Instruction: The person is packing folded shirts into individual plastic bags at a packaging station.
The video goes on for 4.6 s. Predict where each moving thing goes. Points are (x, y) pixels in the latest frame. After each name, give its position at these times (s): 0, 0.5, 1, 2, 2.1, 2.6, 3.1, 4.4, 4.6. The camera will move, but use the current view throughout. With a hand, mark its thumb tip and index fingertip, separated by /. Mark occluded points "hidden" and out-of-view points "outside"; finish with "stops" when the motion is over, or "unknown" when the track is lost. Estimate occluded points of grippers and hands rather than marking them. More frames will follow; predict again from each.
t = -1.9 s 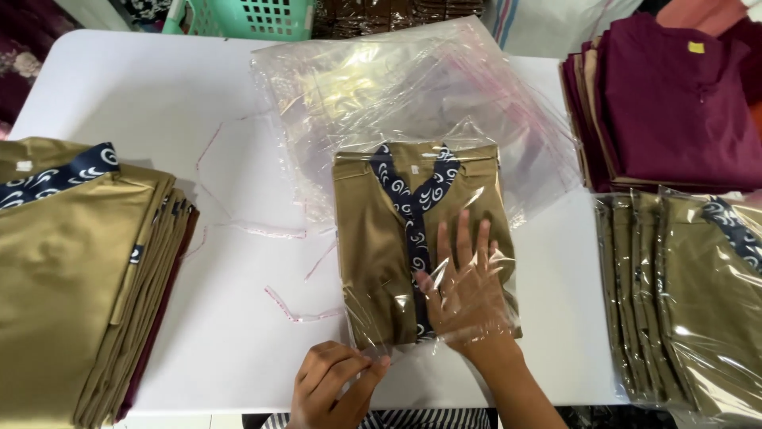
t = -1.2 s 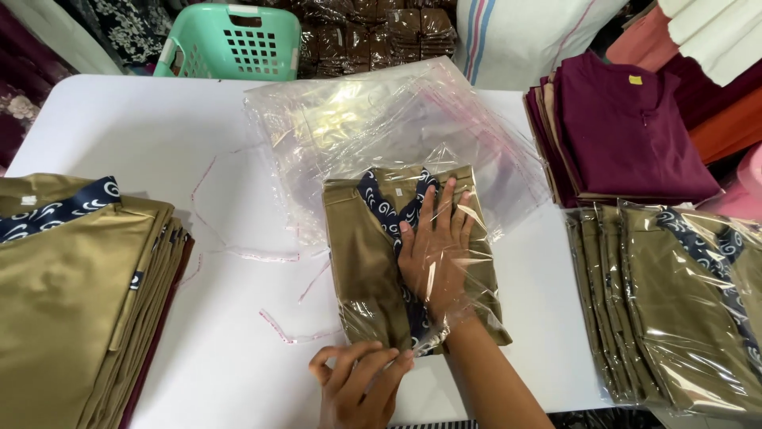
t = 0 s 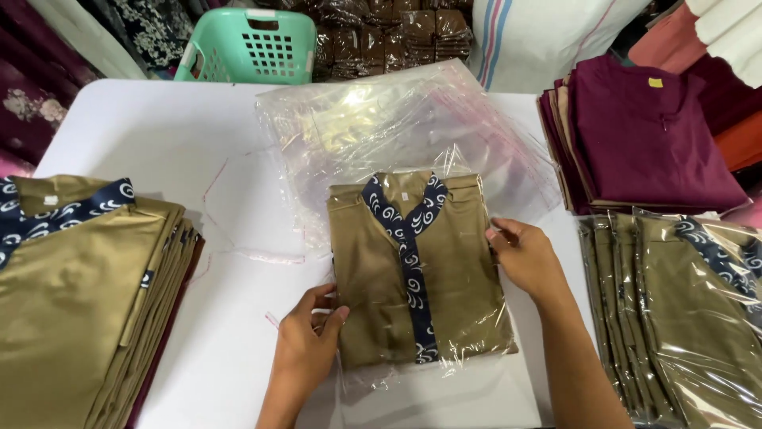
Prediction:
folded olive shirt with navy patterned trim: (419, 269) (410, 290) (416, 292) (409, 296) (409, 295) (408, 292) (406, 290) (406, 343) (413, 290)
clear plastic bag: (419, 274) (410, 290) (416, 292) (409, 296) (409, 295) (408, 292) (406, 290) (406, 343) (413, 290)
left hand: (342, 310)/(335, 287) (327, 306)/(319, 281) (335, 274)/(330, 261) (355, 196)/(351, 193) (359, 199)/(350, 192) (350, 182)/(352, 186) (340, 167)/(339, 163) (311, 378)/(314, 371) (323, 320)/(334, 310)
right hand: (493, 234)/(496, 221) (493, 190)/(482, 196) (493, 166)/(497, 191) (490, 240)/(497, 229) (490, 240)/(497, 229) (475, 211)/(476, 214) (485, 188)/(478, 187) (488, 406)/(487, 398) (498, 333)/(497, 326)

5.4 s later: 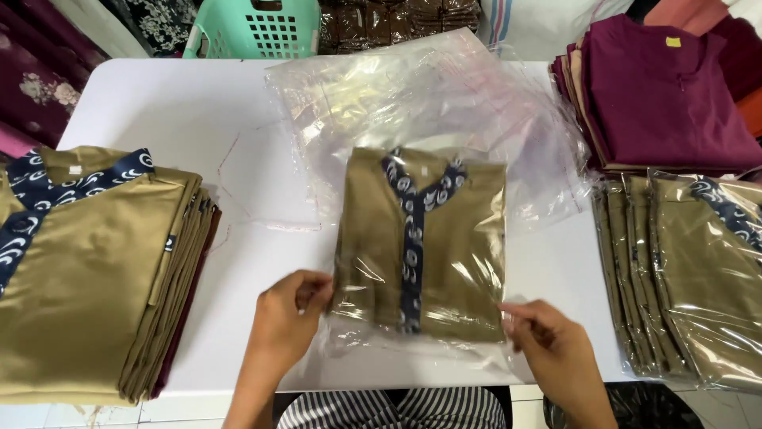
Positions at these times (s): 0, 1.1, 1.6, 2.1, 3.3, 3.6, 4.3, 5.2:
folded olive shirt with navy patterned trim: (420, 243) (422, 260) (420, 259) (417, 261) (421, 219) (416, 207) (371, 269) (368, 268)
clear plastic bag: (420, 250) (422, 269) (420, 268) (418, 270) (421, 225) (415, 214) (371, 274) (368, 270)
left hand: (327, 291)/(332, 280) (360, 301)/(332, 257) (402, 287)/(387, 235) (395, 284)/(380, 235) (560, 347)/(437, 231) (468, 311)/(429, 236) (297, 312)/(302, 294) (341, 244)/(319, 199)
right hand: (507, 324)/(497, 304) (449, 339)/(448, 291) (437, 299)/(445, 247) (456, 280)/(458, 246) (453, 218)/(458, 139) (443, 215)/(445, 133) (281, 268)/(278, 227) (409, 233)/(409, 196)

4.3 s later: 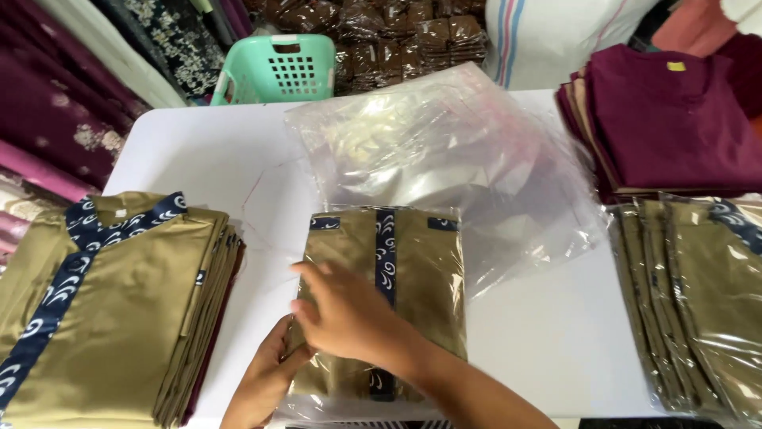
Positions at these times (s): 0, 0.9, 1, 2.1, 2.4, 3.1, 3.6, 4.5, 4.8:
folded olive shirt with navy patterned trim: (383, 300) (380, 299) (379, 298) (437, 290) (434, 280) (426, 286) (430, 299) stops
clear plastic bag: (383, 305) (380, 301) (380, 301) (432, 288) (427, 277) (421, 283) (427, 294) (438, 290) (433, 292)
thin adhesive liner strip: hidden hidden hidden hidden hidden hidden hidden (432, 192) (416, 193)
left hand: (314, 343)/(319, 325) (354, 276)/(333, 233) (333, 280)/(312, 247) (417, 207)/(458, 210) (419, 234)/(411, 204) (430, 308)/(409, 253) (338, 265)/(306, 248) (395, 209)/(385, 187) (486, 188)/(487, 187)
right hand: (297, 302)/(295, 262) (419, 264)/(418, 228) (436, 272)/(442, 243) (417, 400)/(442, 385) (468, 385)/(442, 370) (426, 236)/(434, 201) (481, 244)/(480, 228) (494, 201)/(494, 200) (496, 192)/(495, 187)

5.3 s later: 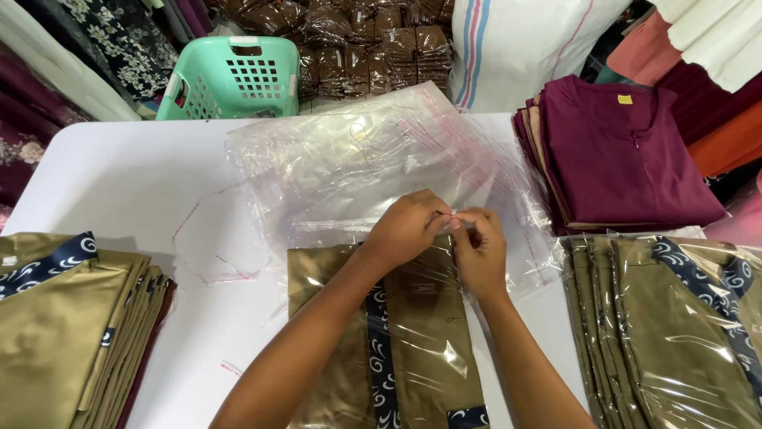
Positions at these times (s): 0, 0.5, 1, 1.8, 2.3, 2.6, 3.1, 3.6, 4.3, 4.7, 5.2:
thin adhesive liner strip: (369, 225) (363, 224) (412, 212) (376, 218) (354, 216) (361, 211) (355, 216) (312, 223) (235, 212) hidden hidden
left hand: (444, 218)/(443, 219) (447, 218)/(437, 219) (416, 191)/(414, 191) (378, 203)/(380, 206) (360, 197)/(369, 188) (363, 206)/(374, 199) (357, 212)/(355, 217) (310, 200)/(316, 194) (227, 218)/(222, 219) (228, 245)/(231, 205) (256, 221)/(258, 220)
right hand: (451, 221)/(449, 218) (451, 222)/(446, 220) (454, 220)/(450, 215) (453, 223)/(450, 220) (450, 224)/(447, 222) (452, 225)/(450, 221) (446, 228)/(446, 222) (448, 228)/(446, 222) (453, 222)/(451, 219) (445, 237)/(450, 231) (448, 229)/(449, 227)

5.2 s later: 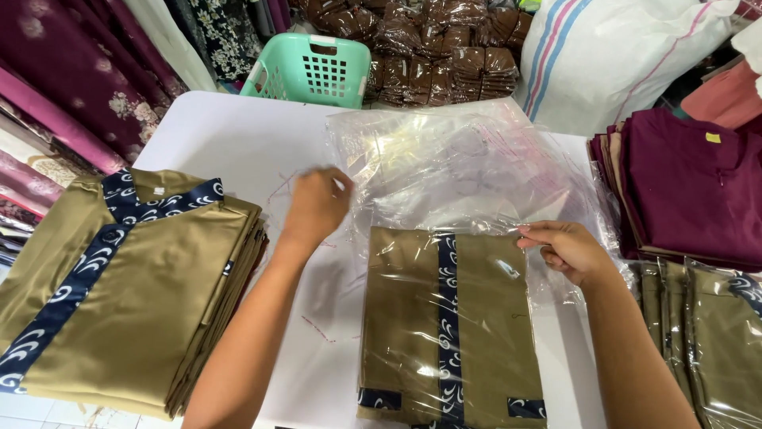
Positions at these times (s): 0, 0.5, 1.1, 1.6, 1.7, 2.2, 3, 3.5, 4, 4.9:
folded olive shirt with navy patterned trim: (449, 324) (449, 323) (450, 323) (449, 324) (449, 324) (448, 323) (449, 325) (454, 339) stops
clear plastic bag: (449, 317) (449, 316) (450, 317) (450, 318) (449, 318) (448, 319) (449, 325) (454, 339) stops
left hand: (352, 193)/(353, 193) (386, 220)/(380, 215) (389, 218)/(379, 219) (386, 192)/(371, 211) (382, 187)/(370, 209) (384, 198)/(381, 210) (385, 226)/(369, 224) (386, 251)/(367, 244) (433, 284)/(420, 250) (398, 323)/(383, 308)
right hand: (523, 230)/(520, 230) (528, 236)/(524, 234) (531, 221)/(519, 235) (526, 231)/(521, 234) (526, 231)/(521, 235) (525, 234)/(519, 235) (534, 248)/(527, 232) (525, 264)/(535, 250) (493, 281)/(495, 255) (514, 324)/(523, 317)

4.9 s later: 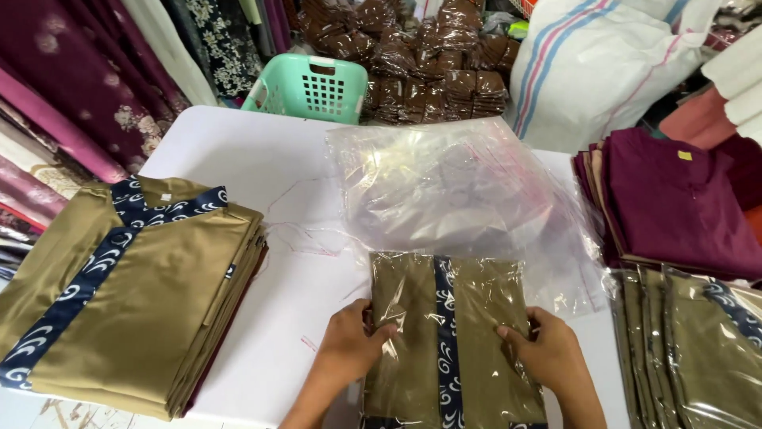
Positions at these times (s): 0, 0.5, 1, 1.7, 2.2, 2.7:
folded olive shirt with navy patterned trim: (449, 343) (466, 288) (429, 325) (430, 325) (434, 329) (621, 326)
clear plastic bag: (449, 343) (466, 288) (429, 325) (430, 325) (434, 329) (621, 326)
left hand: (392, 327)/(377, 314) (377, 271)/(373, 263) (377, 313)/(400, 293) (417, 305)/(406, 267) (370, 317)/(364, 293) (543, 306)/(528, 273)
right hand: (503, 328)/(512, 322) (534, 296)/(547, 288) (516, 334)/(490, 310) (457, 316)/(460, 282) (498, 330)/(506, 312) (721, 331)/(717, 314)

